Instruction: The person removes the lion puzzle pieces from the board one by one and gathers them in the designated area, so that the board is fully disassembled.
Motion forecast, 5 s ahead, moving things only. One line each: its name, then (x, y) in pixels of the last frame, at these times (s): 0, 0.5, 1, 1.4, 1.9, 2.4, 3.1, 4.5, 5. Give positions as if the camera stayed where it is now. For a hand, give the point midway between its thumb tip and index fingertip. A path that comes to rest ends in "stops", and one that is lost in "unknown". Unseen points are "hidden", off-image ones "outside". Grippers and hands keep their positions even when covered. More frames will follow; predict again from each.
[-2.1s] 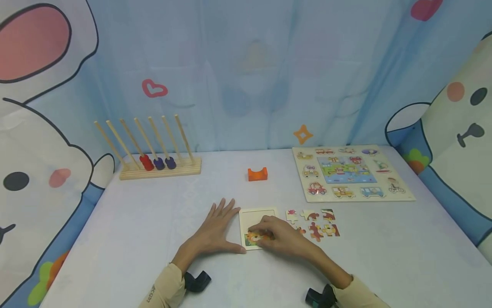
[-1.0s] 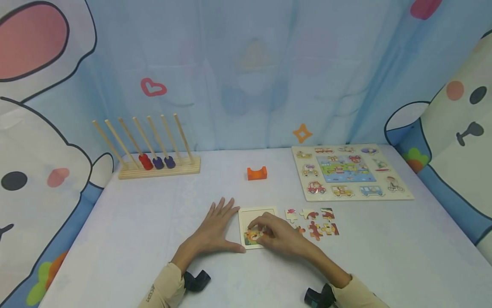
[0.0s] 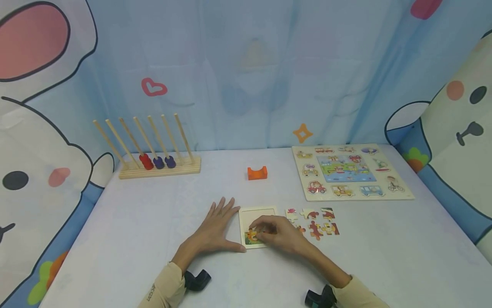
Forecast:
orange and green corner puzzle piece: (251, 237) (251, 236) (252, 236) (254, 232) (263, 221) (284, 224) (304, 239) (302, 248) (301, 248)
right hand: (267, 230) (266, 228) (267, 229) (270, 224) (278, 214) (298, 216) (318, 230) (314, 238) (315, 239)

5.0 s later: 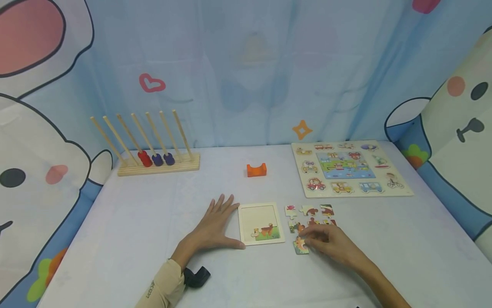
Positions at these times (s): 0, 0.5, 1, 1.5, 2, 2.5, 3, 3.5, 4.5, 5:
right hand: (314, 236) (315, 236) (314, 236) (308, 235) (278, 220) (275, 221) (275, 225) (276, 227) stops

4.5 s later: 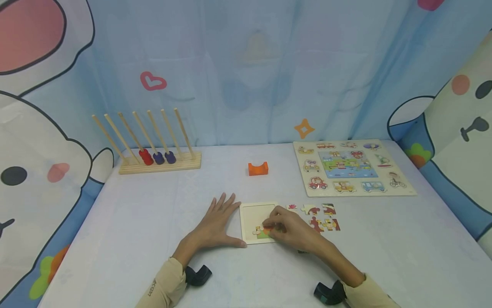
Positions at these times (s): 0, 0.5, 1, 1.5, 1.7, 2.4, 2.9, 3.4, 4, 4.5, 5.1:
green and yellow edge puzzle piece: (262, 232) (262, 232) (262, 233) (262, 233) (262, 233) (262, 233) (262, 233) (263, 233) (264, 230) (272, 226) (297, 228)
right hand: (278, 228) (279, 230) (280, 231) (280, 230) (280, 228) (280, 228) (280, 228) (280, 227) (281, 224) (288, 220) (313, 222)

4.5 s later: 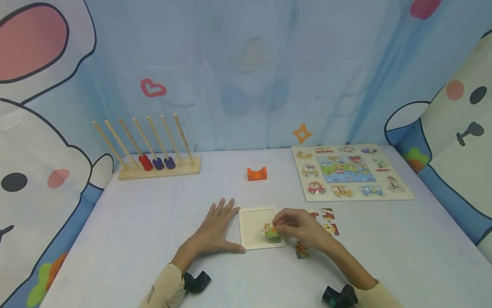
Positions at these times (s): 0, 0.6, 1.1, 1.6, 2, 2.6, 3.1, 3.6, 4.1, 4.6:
green and yellow edge puzzle piece: (271, 231) (296, 232) (311, 240) (319, 247) (321, 250) stops
right hand: (287, 224) (312, 226) (327, 232) (334, 238) (335, 240) (333, 242) (334, 241) (332, 238) (302, 224) (286, 227)

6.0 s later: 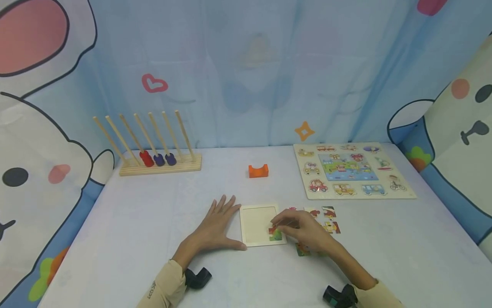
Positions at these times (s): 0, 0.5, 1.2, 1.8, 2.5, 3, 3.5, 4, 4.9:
green and brown corner puzzle piece: (274, 234) (275, 233) (275, 232) (276, 232) (283, 229) (301, 227) (325, 230) (339, 239) hidden
right hand: (287, 224) (285, 226) (286, 224) (288, 223) (295, 218) (312, 218) (335, 221) (348, 228) unknown

